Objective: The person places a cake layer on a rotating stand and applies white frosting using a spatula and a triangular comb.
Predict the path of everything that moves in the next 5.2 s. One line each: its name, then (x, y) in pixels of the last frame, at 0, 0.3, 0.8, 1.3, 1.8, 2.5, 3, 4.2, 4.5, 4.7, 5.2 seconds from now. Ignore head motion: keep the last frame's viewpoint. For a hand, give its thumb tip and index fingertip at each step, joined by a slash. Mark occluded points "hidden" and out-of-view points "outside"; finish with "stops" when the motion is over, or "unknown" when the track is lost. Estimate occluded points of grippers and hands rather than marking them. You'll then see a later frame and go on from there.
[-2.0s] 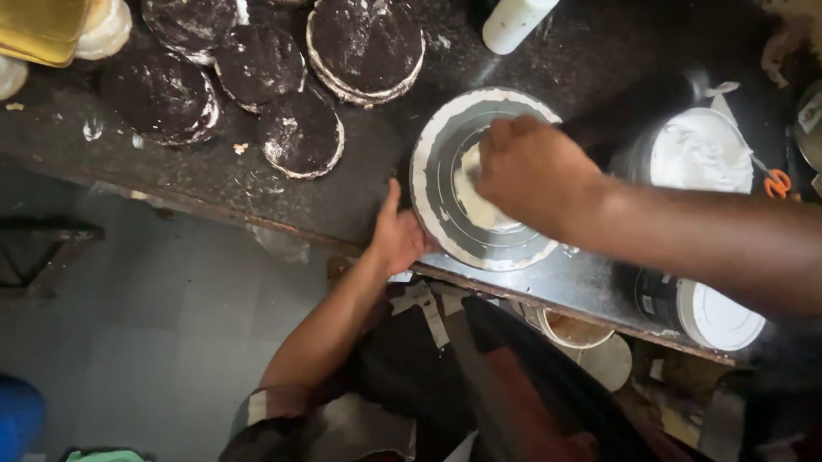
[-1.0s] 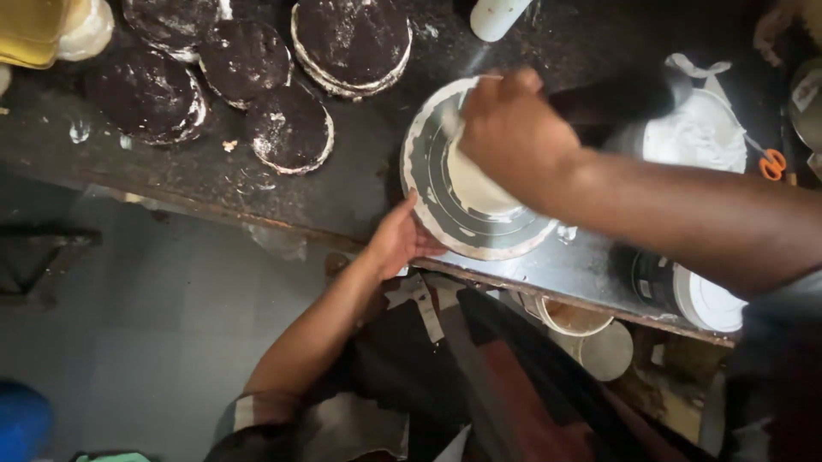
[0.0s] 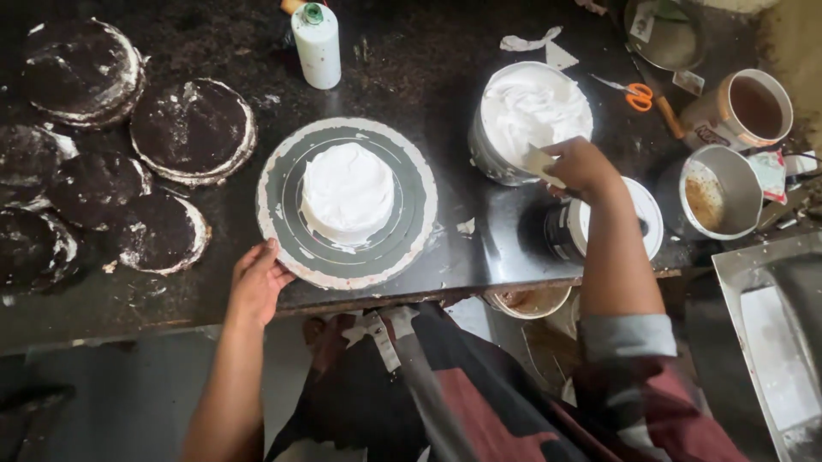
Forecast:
round grey cake turntable: (347, 203) (354, 198) (348, 193) (351, 188) (352, 189) (351, 186) (351, 185) (354, 182) (353, 186) (357, 186) (341, 190)
white frosted cake: (348, 193) (348, 193) (348, 193) (365, 178) (365, 171) (358, 172) (360, 170) (355, 168) (353, 174) (357, 174) (340, 174)
black-handled icing spatula: (591, 190) (550, 213) (446, 188) (464, 193) (429, 204) (441, 213) (442, 209) (419, 215) (420, 218) (426, 242) (601, 168)
left hand: (269, 242)/(281, 241) (297, 255)/(306, 250) (271, 219)/(266, 207) (323, 267)/(328, 261) (336, 272)/(339, 265) (305, 245)/(302, 244) (265, 149)/(249, 146) (325, 253)/(328, 245) (323, 256)/(327, 251) (279, 236)/(285, 230) (338, 268)/(348, 270)
right hand: (547, 169)/(535, 161) (535, 182)/(529, 158) (443, 202)/(423, 178) (442, 209)/(427, 190) (423, 213)/(405, 190) (424, 227)/(402, 201) (427, 216)/(416, 196) (421, 230)/(408, 205) (419, 234)/(407, 209) (428, 256)/(407, 234) (568, 156)/(574, 162)

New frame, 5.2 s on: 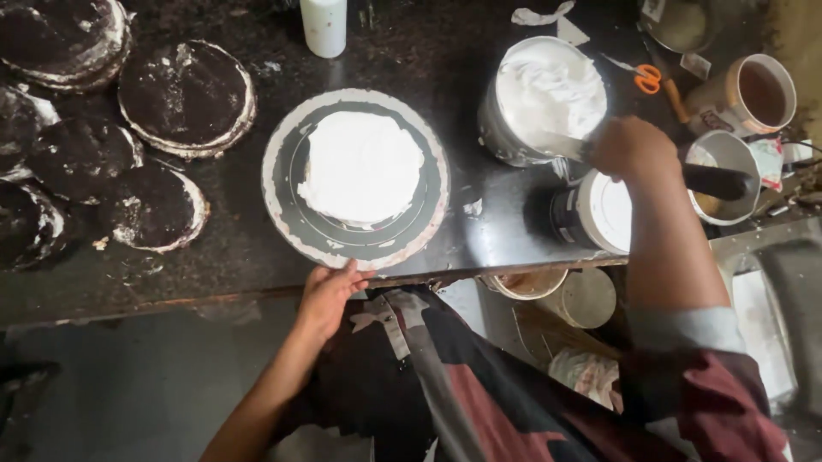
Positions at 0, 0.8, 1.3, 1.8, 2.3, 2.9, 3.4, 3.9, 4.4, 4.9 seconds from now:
white frosted cake: (362, 168) (362, 168) (338, 163) (333, 176) (327, 170) (336, 164) (331, 161) (338, 166) (335, 177) (338, 175)
black-handled icing spatula: (629, 163) (447, 163) (348, 135) (341, 123) (339, 124) (355, 140) (354, 134) (361, 138) (350, 143) (354, 148)
left hand: (353, 261)/(362, 264) (344, 256)/(345, 243) (345, 250)/(351, 229) (344, 248)/(353, 227) (334, 245)/(341, 226) (324, 244)/(335, 226) (334, 246)/(344, 229) (331, 246)/(343, 228) (325, 243)/(337, 228) (329, 249)/(341, 233)
right hand: (595, 150)/(600, 156) (449, 192)/(393, 187) (332, 199)/(317, 208) (340, 190)/(323, 187) (348, 190)/(322, 183) (343, 201)/(324, 197) (342, 194)/(325, 187) (342, 195)/(312, 188) (341, 201)/(320, 190) (348, 203)/(320, 196)

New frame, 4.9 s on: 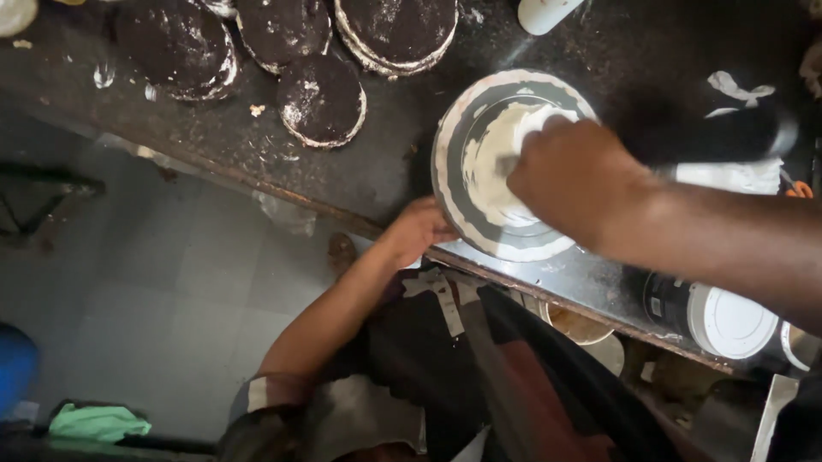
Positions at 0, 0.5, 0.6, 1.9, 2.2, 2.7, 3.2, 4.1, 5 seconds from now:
round grey cake turntable: (519, 166) (520, 165) (518, 159) (511, 161) (514, 158) (512, 155) stops
white frosted cake: (516, 153) (523, 153) (530, 147) (521, 151) (520, 144) (523, 144) (526, 143) (521, 143) (534, 142)
black-handled icing spatula: (616, 151) (626, 158) (613, 151) (623, 145) (623, 144) (627, 145) (627, 147) (623, 142) (651, 161)
left hand: (446, 213)/(462, 202) (439, 214)/(456, 202) (442, 217)/(460, 202) (404, 163)/(456, 172) (404, 160)/(460, 169) (410, 157)/(463, 170) (406, 155)/(461, 156) (373, 149)/(446, 158) (388, 122)/(450, 140)
right hand: (573, 200)/(534, 176) (576, 200)/(547, 183) (574, 197)/(543, 180) (571, 199)/(552, 195) (577, 197)/(559, 195) (580, 203)/(563, 201) (584, 199)/(564, 193) (575, 202)/(556, 197) (603, 216)/(589, 214)

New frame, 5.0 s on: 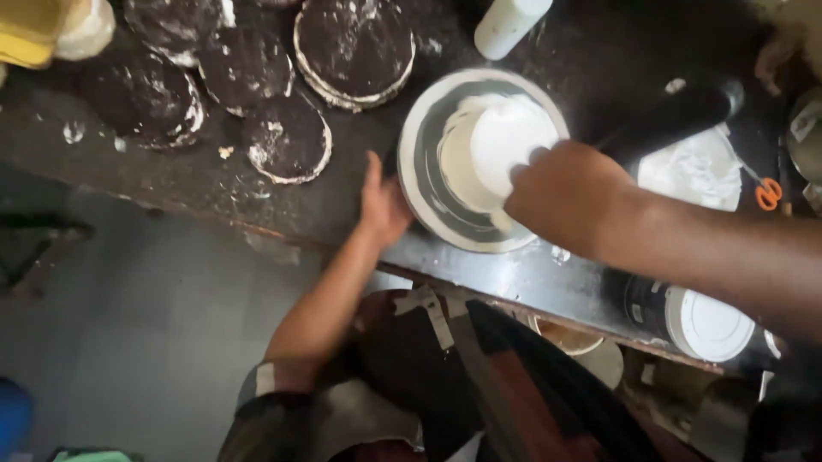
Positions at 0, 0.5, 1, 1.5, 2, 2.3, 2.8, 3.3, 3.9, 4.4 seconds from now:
round grey cake turntable: (484, 160) (477, 171) (491, 184) (477, 174) (480, 183) (461, 182) (463, 178) (481, 154) (473, 161) (470, 162)
white frosted cake: (501, 150) (503, 167) (529, 193) (523, 192) (537, 214) (507, 206) (487, 195) (474, 134) (466, 130) (463, 132)
black-handled icing spatula: (597, 158) (677, 272) (631, 315) (562, 266) (562, 290) (634, 278) (644, 307) (531, 115) (532, 130) (535, 128)
left hand: (359, 147)/(421, 157) (396, 154)/(403, 155) (431, 121)/(433, 129) (413, 197)/(427, 203) (393, 224)/(404, 218) (384, 207)/(398, 211) (397, 219)/(397, 212) (456, 233)/(469, 244) (354, 151)/(413, 155) (356, 149)/(418, 158)
right hand: (561, 214)/(550, 213) (681, 241)/(695, 233) (641, 310)/(627, 309) (556, 268)/(573, 234) (558, 293)/(568, 258) (628, 302)/(636, 269) (630, 324)/(649, 300) (482, 165)/(483, 167) (499, 177)/(488, 177) (498, 183)/(480, 182)

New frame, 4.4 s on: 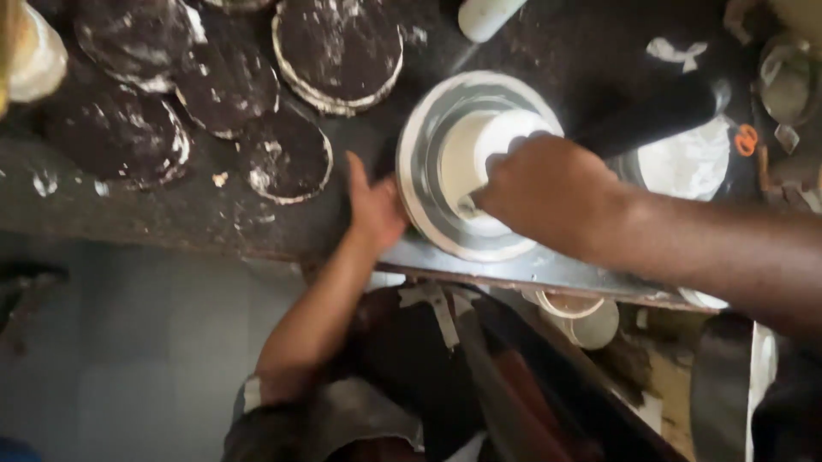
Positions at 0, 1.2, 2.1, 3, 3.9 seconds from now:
white frosted cake: (495, 154) (488, 149) (494, 176) (480, 171) (483, 143)
black-handled icing spatula: (575, 150) (575, 144) (569, 68) (575, 130) (578, 134)
left hand: (357, 155)/(426, 163) (372, 167)/(427, 165) (407, 160)/(432, 160) (381, 190)/(448, 215) (373, 171)/(408, 168)
right hand: (535, 210)/(511, 206) (528, 196)/(501, 197) (502, 120)/(499, 127) (514, 173)/(477, 167) (512, 182)/(499, 190)

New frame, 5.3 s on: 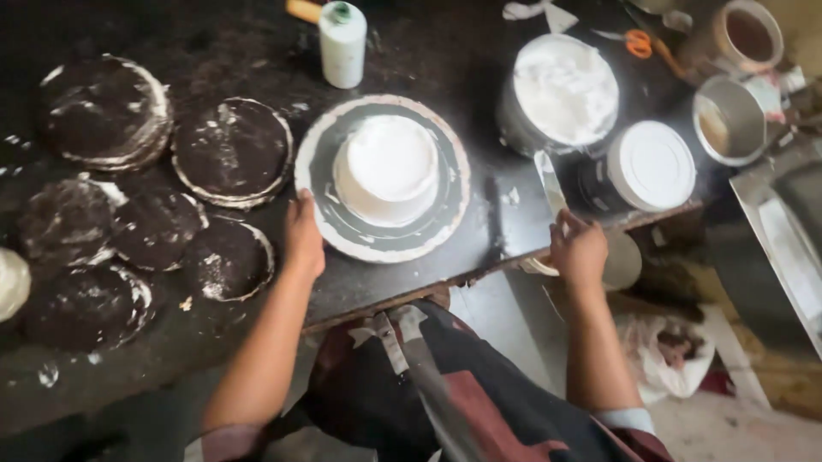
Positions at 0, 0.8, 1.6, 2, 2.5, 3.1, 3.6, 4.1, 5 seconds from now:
round grey cake turntable: (383, 178) (371, 203) (395, 199) (395, 199) (395, 199) (395, 199) hidden hidden hidden
white frosted cake: (388, 168) (377, 193) (402, 187) (402, 187) (402, 187) (402, 187) hidden hidden hidden
black-handled icing spatula: (560, 216) (482, 166) (482, 166) (482, 166) (482, 166) hidden hidden hidden hidden
white triangular icing comb: (559, 18) (559, 18) (559, 18) (559, 18) (529, 41) (446, 238) outside outside outside
left hand: (305, 190)/(311, 185) (293, 243)/(297, 231) (400, 280)/(371, 278) (511, 232)/(501, 218) (523, 273)/(510, 267) (467, 301)/(447, 297) outside outside outside
right hand: (556, 225)/(567, 213) (514, 203)/(525, 176) (719, 196)/(723, 162) (727, 125)/(719, 101) (532, 47)/(538, 28) (374, 165)/(367, 146) outside outside outside

